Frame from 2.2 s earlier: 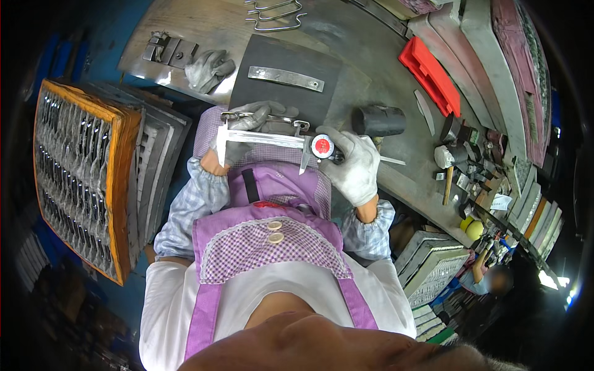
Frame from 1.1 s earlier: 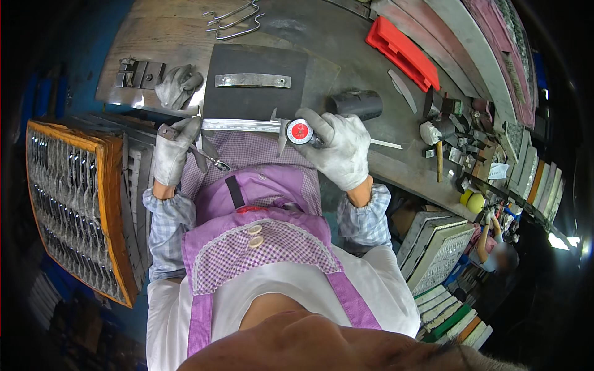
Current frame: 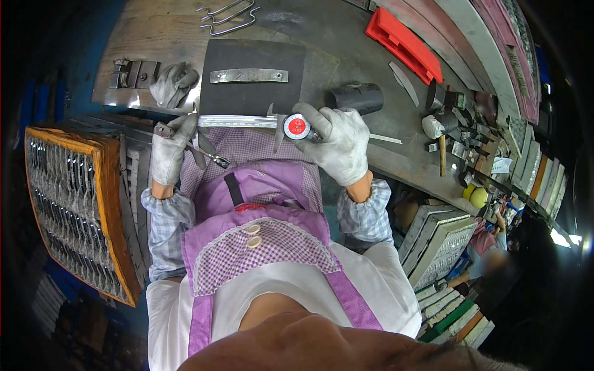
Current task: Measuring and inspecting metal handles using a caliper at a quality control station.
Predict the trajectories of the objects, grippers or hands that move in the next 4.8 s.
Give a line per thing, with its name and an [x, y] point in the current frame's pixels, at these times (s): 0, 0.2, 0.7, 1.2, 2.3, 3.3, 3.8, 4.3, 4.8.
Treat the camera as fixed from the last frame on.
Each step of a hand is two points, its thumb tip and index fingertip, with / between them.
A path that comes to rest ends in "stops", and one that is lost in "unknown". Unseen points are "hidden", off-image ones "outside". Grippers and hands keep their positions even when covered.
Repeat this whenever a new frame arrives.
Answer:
steel dial caliper with red dial: [276, 122] [275, 122] [274, 122] [273, 122] [292, 117] [284, 115] stops
curved chrome handle: [193, 147] [192, 146] [192, 144] [192, 143] [215, 122] [200, 141] stops
left hand: [192, 120]/[198, 120] [186, 117]/[195, 128] [189, 120]/[195, 117] [182, 119]/[190, 125] [210, 129]/[205, 109] [197, 111]/[210, 126] [196, 111]/[208, 126] [197, 111]/[208, 128] [194, 115]/[205, 119]

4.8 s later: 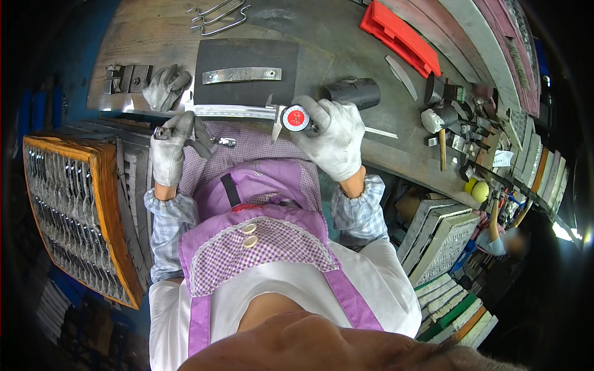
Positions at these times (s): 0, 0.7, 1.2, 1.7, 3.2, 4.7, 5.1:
steel dial caliper with red dial: [275, 114] [292, 134] [274, 140] [268, 145] [277, 141] [343, 37] [343, 37]
curved chrome handle: [193, 140] [224, 123] [216, 127] [217, 128] [222, 141] [236, 69] [243, 71]
left hand: [186, 117]/[198, 120] [228, 112]/[250, 108] [233, 114]/[254, 112] [228, 115]/[252, 120] [217, 122]/[236, 122] [228, 93]/[212, 66] [231, 92]/[212, 68]
right hand: [293, 128]/[300, 105] [317, 144]/[314, 114] [307, 149]/[300, 121] [301, 155]/[294, 127] [303, 148]/[301, 123] [276, 83]/[277, 72] [276, 84]/[278, 74]

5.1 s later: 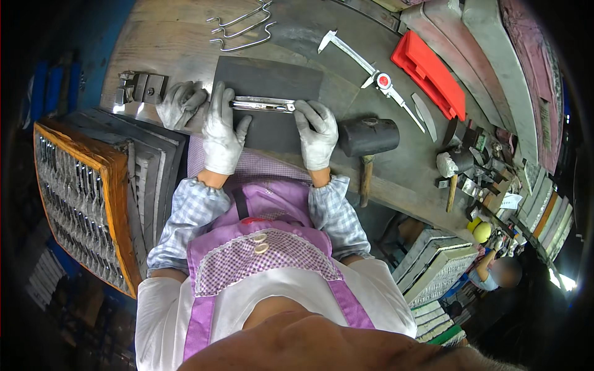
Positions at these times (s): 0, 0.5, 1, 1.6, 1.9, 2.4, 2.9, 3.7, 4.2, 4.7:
black rubber mallet with wooden handle: [368, 137] [368, 137] [368, 137] [356, 118] [326, 160] [380, 136] stops
curved chrome handle: [261, 105] [258, 106] [174, 43] stops
curved chrome handle: [239, 18] [239, 18] [235, 10] [240, 138] [257, 125] [226, 101] [261, 102] [194, 43] [188, 46] [188, 46]
curved chrome handle: [243, 31] [243, 31] [243, 31] [243, 31] [243, 31] [243, 31] [243, 31] [243, 31] [248, 26] [234, 136]
left hand: [248, 116]/[230, 89] [266, 110]/[263, 92] [237, 19]/[238, 18] [249, 136]/[245, 133] [259, 128]/[250, 130] [214, 110]/[206, 91] [246, 118]/[232, 91] [202, 43]/[199, 36] [254, 28]/[250, 28] [235, 131]/[237, 119]
right hand: [295, 114]/[299, 104] [278, 114]/[277, 89] [319, 144]/[321, 126] [351, 140]/[347, 146] [337, 170]/[341, 151] [265, 107]/[264, 94] [299, 109]/[301, 99] [304, 110]/[307, 95] [375, 159]/[388, 149] [259, 142]/[252, 121]

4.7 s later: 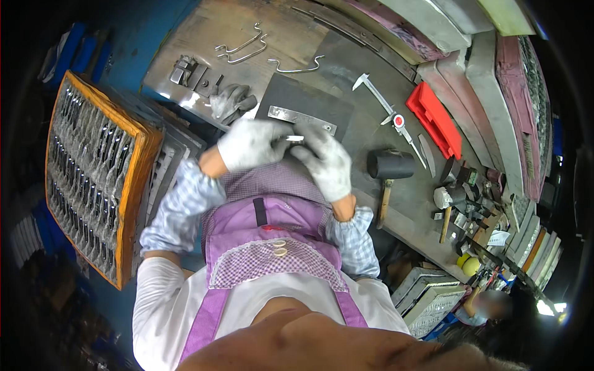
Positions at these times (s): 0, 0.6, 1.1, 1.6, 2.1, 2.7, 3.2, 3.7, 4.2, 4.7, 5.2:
steel dial caliper with red dial: [391, 112] [391, 112] [391, 112] [391, 112] [390, 114] [335, 157] [332, 158] [333, 153] [322, 185] [316, 186] [316, 182]
curved chrome handle: [290, 138] [301, 120] [306, 122] [309, 127] [288, 170] [251, 168] [252, 167] [250, 151] [286, 160] stops
left hand: [280, 138]/[283, 129] [284, 134]/[284, 107] [284, 133]/[279, 105] [300, 133]/[298, 120] [293, 149]/[301, 159] [257, 133]/[256, 155] [251, 131]/[254, 154] [249, 137]/[248, 138] [289, 152]/[306, 153] [283, 154]/[301, 155] [283, 149]/[299, 153]
right hand: [302, 151]/[302, 132] [326, 130]/[326, 123] [327, 138]/[334, 128] [384, 192]/[396, 188] [393, 133]/[405, 118] [345, 175]/[357, 154] [338, 177]/[354, 156] [343, 171]/[354, 149] [342, 200]/[342, 175] [336, 199]/[337, 176] [332, 196]/[334, 174]

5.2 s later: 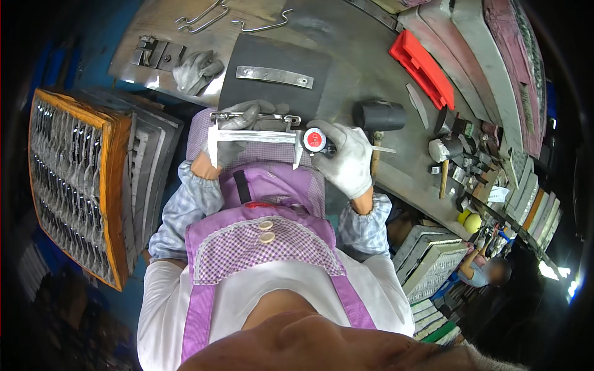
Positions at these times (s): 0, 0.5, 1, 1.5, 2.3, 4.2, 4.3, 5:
steel dial caliper with red dial: [295, 138] [374, 56] [376, 57] [376, 57] [376, 57] [369, 87] [357, 104] [298, 136]
black rubber mallet with wooden handle: [380, 117] [380, 117] [383, 116] [321, 119] [369, 115] stops
curved chrome handle: [256, 116] [252, 104] [220, 104] [262, 95] [247, 74] [269, 105] [269, 105] [260, 109]
left hand: [254, 107]/[273, 110] [248, 94]/[255, 96] [229, 103]/[220, 93] [267, 93]/[257, 96] [236, 85]/[231, 65] [256, 94]/[279, 96] [256, 95]/[280, 95] [257, 101]/[278, 103]
right hand: [317, 152]/[315, 128] [389, 75]/[397, 61] [375, 130]/[390, 128] [328, 139]/[328, 124] [277, 79]/[278, 71] [376, 99]/[382, 78] [369, 114]/[373, 88] [320, 153]/[319, 123]

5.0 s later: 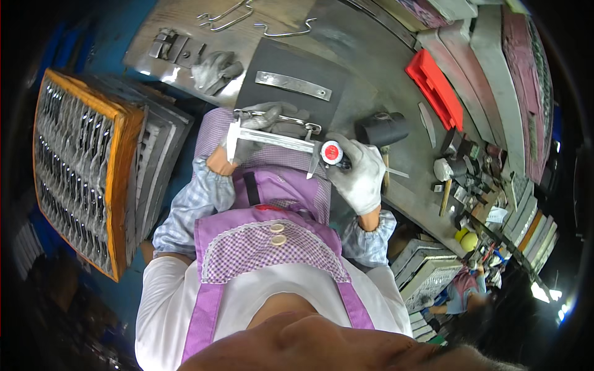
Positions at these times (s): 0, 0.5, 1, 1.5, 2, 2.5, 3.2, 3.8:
steel dial caliper with red dial: [313, 147] [313, 134] [393, 87] stops
black rubber mallet with wooden handle: [381, 129] [381, 129] [381, 129] [383, 132] [354, 145] [384, 135] stops
curved chrome handle: [278, 117] [269, 113] [235, 30] [246, 25] stops
curved chrome handle: [287, 34] [287, 34] [287, 34] [285, 28] [272, 111] [267, 80] [296, 86] [299, 86]
left hand: [276, 109]/[295, 113] [277, 103]/[292, 106] [245, 27]/[244, 28] [281, 49]/[272, 43] [282, 113]/[272, 114] [254, 97]/[249, 76] [273, 101]/[268, 71] [275, 96]/[270, 66]
right hand: [332, 165]/[334, 137] [340, 145]/[344, 121] [404, 128]/[416, 119] [375, 148]/[391, 144] [369, 154]/[372, 144] [298, 92]/[297, 84] [322, 101]/[325, 92] [322, 106]/[329, 88]

